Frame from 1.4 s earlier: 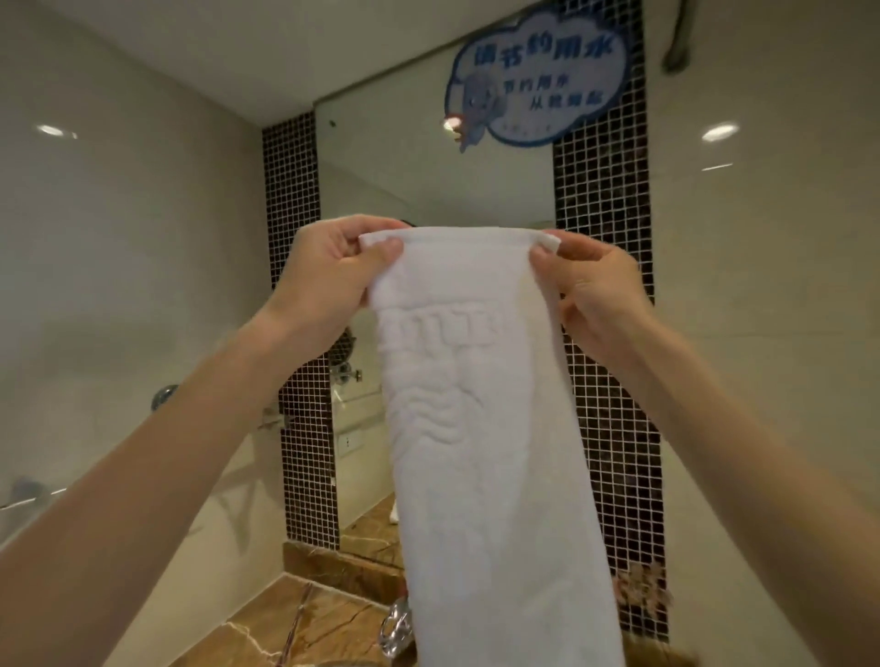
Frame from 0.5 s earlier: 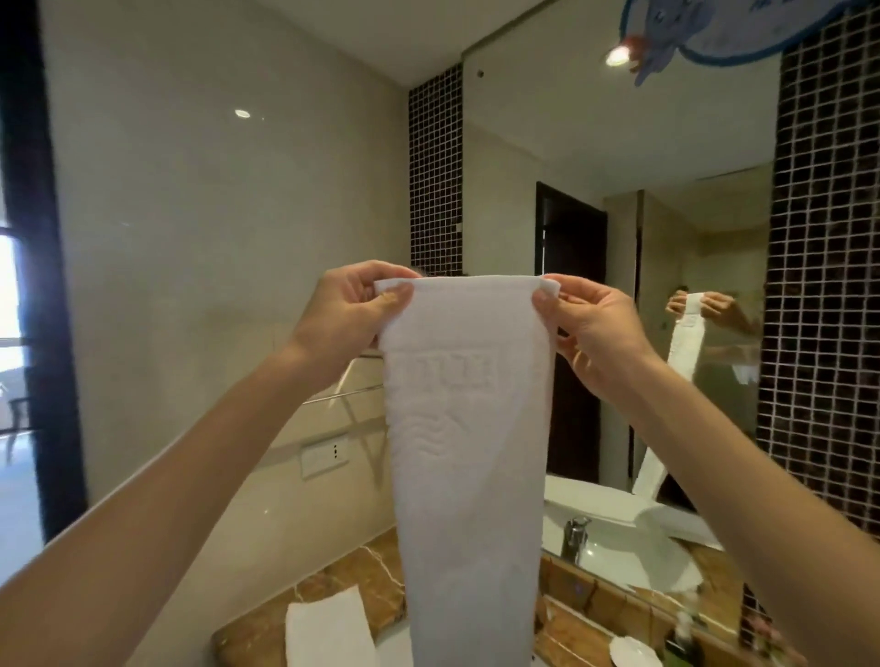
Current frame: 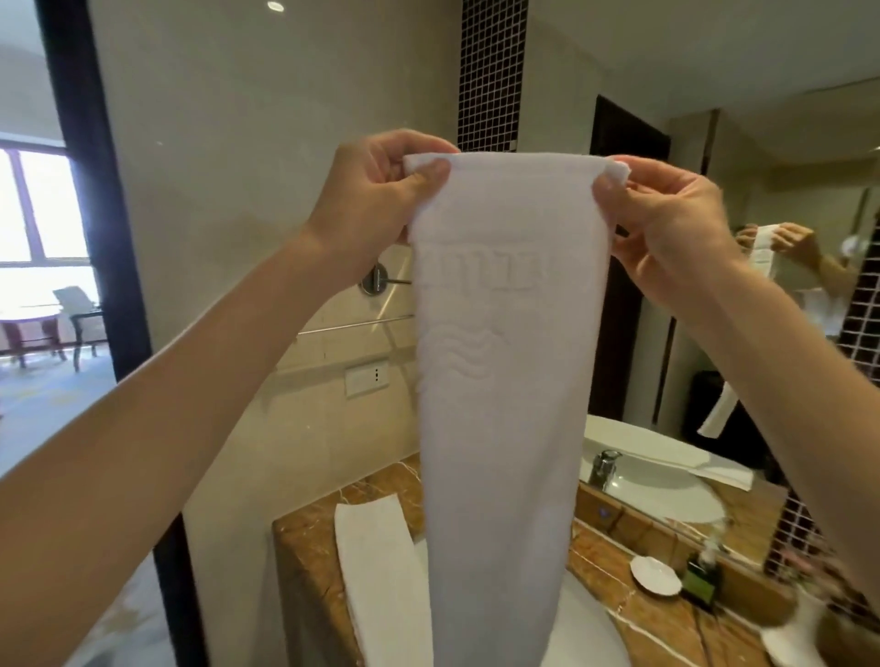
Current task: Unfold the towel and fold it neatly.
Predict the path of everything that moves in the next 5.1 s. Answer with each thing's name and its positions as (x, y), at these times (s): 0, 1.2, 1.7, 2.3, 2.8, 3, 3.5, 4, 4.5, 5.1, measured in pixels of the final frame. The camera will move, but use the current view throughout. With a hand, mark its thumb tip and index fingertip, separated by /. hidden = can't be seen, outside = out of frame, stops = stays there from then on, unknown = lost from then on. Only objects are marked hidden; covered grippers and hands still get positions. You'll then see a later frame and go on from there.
white folded hand towel: (502, 419) (415, 514) (393, 557) (393, 583) (388, 588) (388, 591) (389, 576) (402, 619) (410, 633) (408, 640)
left hand: (447, 164)/(459, 157) (362, 397)/(371, 397) (334, 450)/(340, 451) (346, 485)/(351, 485) (349, 511)/(338, 500) (349, 515)/(335, 504) (369, 526)/(358, 504) (370, 528)/(355, 508) (402, 616)/(386, 587) outside
right hand: (596, 171)/(598, 166) (427, 396)/(428, 387) (390, 438)/(393, 433) (395, 479)/(397, 475) (393, 497)/(392, 495) (395, 500)/(394, 498) (371, 518)/(372, 498) (374, 519)/(378, 500) (420, 614)/(421, 589) outside

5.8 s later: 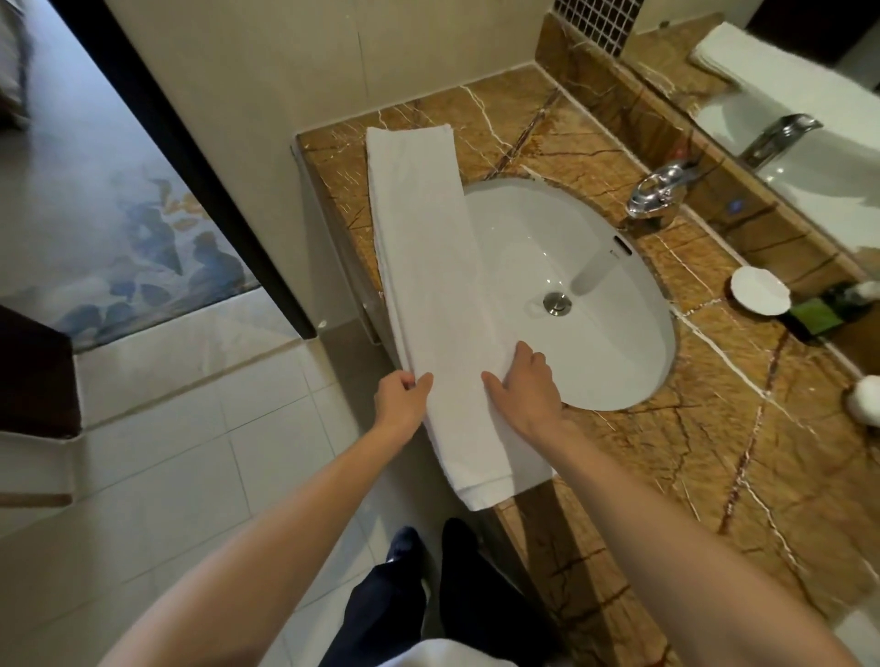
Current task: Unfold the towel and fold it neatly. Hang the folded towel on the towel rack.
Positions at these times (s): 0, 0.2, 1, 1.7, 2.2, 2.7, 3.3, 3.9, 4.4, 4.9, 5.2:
white folded hand towel: (440, 303) (439, 307) (441, 304) (430, 271) (435, 265) (450, 230) outside outside outside outside outside
left hand: (426, 375)/(420, 391) (418, 376)/(415, 390) (416, 291)/(396, 291) (403, 250)/(402, 258) (417, 228)/(422, 233) (413, 147)/(421, 136) outside unknown
right hand: (487, 369)/(520, 347) (488, 375)/(518, 354) (474, 334)/(492, 323) (457, 260)/(471, 265) (470, 249)/(479, 249) (494, 135)/(492, 146) outside unknown

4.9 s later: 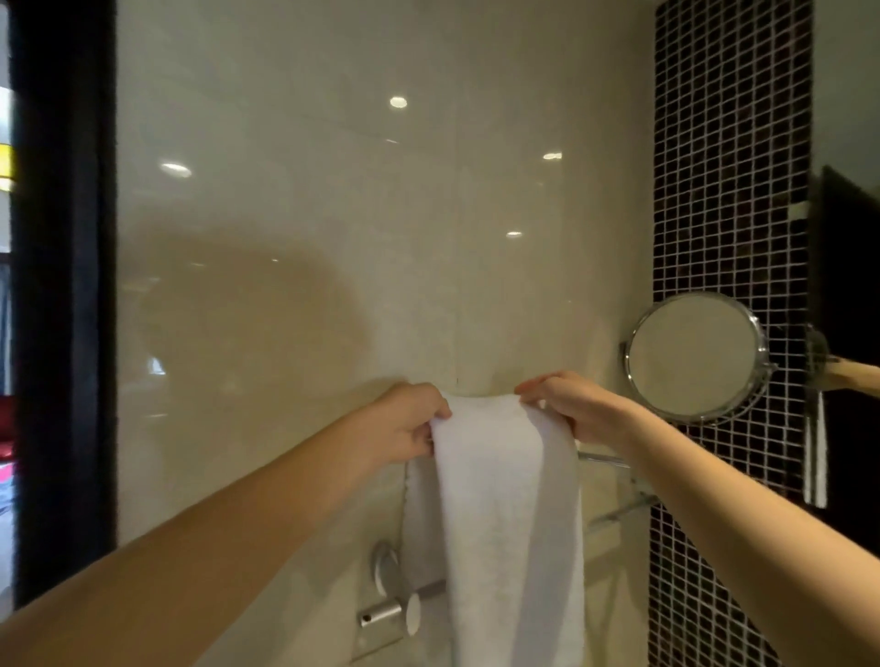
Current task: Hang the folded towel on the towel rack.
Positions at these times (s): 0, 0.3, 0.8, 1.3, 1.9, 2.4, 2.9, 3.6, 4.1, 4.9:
white folded hand towel: (509, 543) (517, 622) (525, 662) outside outside outside outside outside outside outside
left hand: (443, 422)/(452, 411) (438, 495)/(442, 491) (431, 529)/(444, 524) (491, 574)/(472, 579) (480, 579)/(463, 559) (490, 556)/(477, 535) (502, 636)/(499, 612) outside outside outside
right hand: (526, 401)/(514, 397) (525, 469)/(514, 464) (552, 525)/(547, 528) (514, 545)/(512, 551) (500, 551)/(508, 565) (502, 548)/(492, 529) (497, 580)/(487, 570) (489, 587)/(475, 556) (491, 596)/(476, 551) (497, 585)/(470, 567)

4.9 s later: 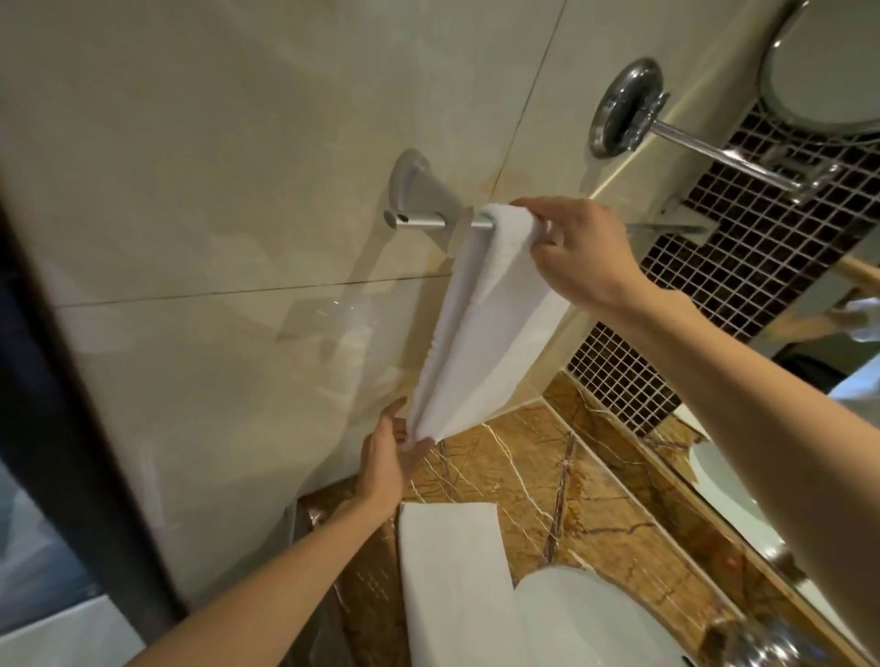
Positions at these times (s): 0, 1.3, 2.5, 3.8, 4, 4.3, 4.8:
white folded hand towel: (485, 323) (488, 328) (573, 312) (608, 306) (619, 303) stops
left hand: (424, 437)/(417, 414) (422, 433)/(424, 439) (503, 405)/(504, 406) (552, 392)/(547, 375) (541, 407)/(534, 382) (516, 450)/(511, 428) (472, 621)/(465, 589)
right hand: (548, 241)/(511, 221) (557, 257)/(522, 216) (647, 252)/(623, 216) (669, 274)/(673, 227) (638, 365)/(628, 320) (591, 463)/(575, 417) (551, 640)/(534, 583)

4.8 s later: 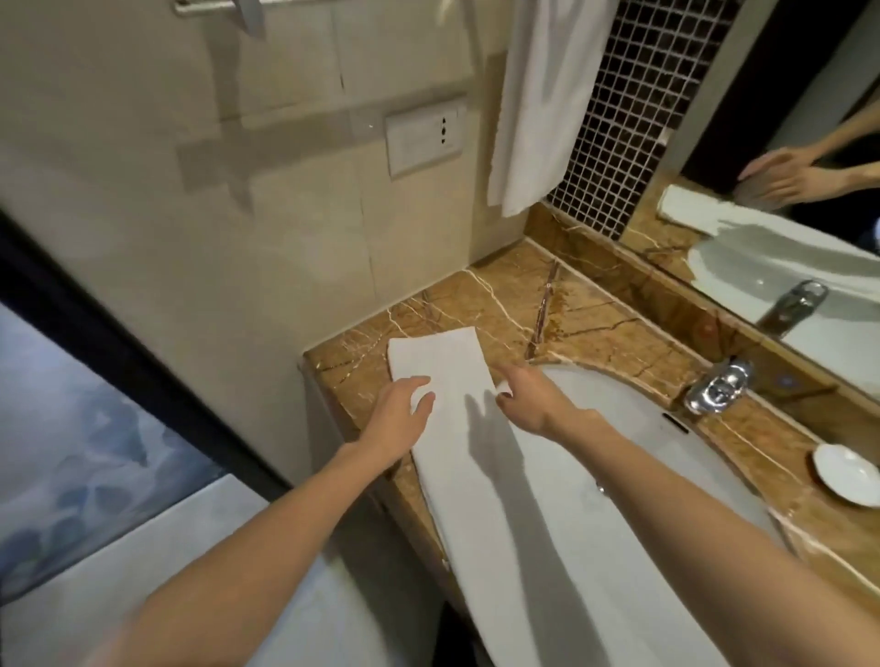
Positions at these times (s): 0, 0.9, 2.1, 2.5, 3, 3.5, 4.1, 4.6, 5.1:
white folded hand towel: (495, 509) (504, 552) (530, 528) (466, 403) (475, 200) outside outside (386, 102) (373, 115)
left hand: (432, 391)/(429, 376) (461, 530)/(441, 509) (453, 440)/(456, 444) (369, 265)/(377, 291) outside unknown
right hand: (503, 395)/(491, 362) (535, 515)/(541, 513) (540, 446)/(544, 449) (510, 270)/(502, 292) outside unknown

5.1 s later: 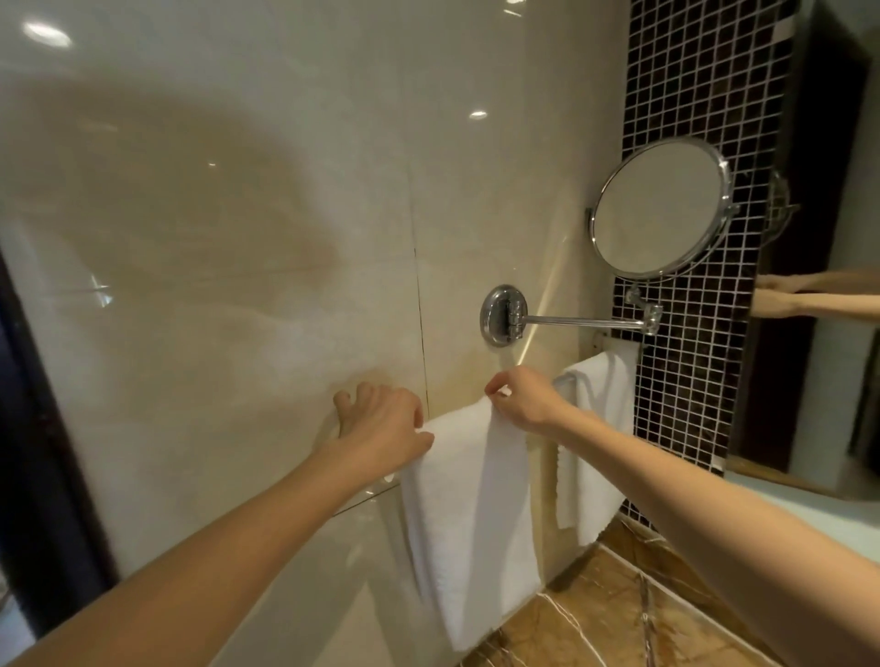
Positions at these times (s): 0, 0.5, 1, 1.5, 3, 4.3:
white folded hand towel: (470, 520) (473, 529) (478, 540) (471, 527) (460, 505) (457, 509)
left hand: (426, 429)/(419, 422) (445, 430)/(421, 439) (477, 464)/(476, 453) (447, 561)/(426, 541) (459, 643)/(452, 641) (450, 653)/(431, 641)
right hand: (497, 396)/(485, 393) (462, 417)/(457, 410) (463, 417)/(457, 399) (438, 425)/(432, 412) (438, 423)/(424, 415) (437, 414)/(425, 422)

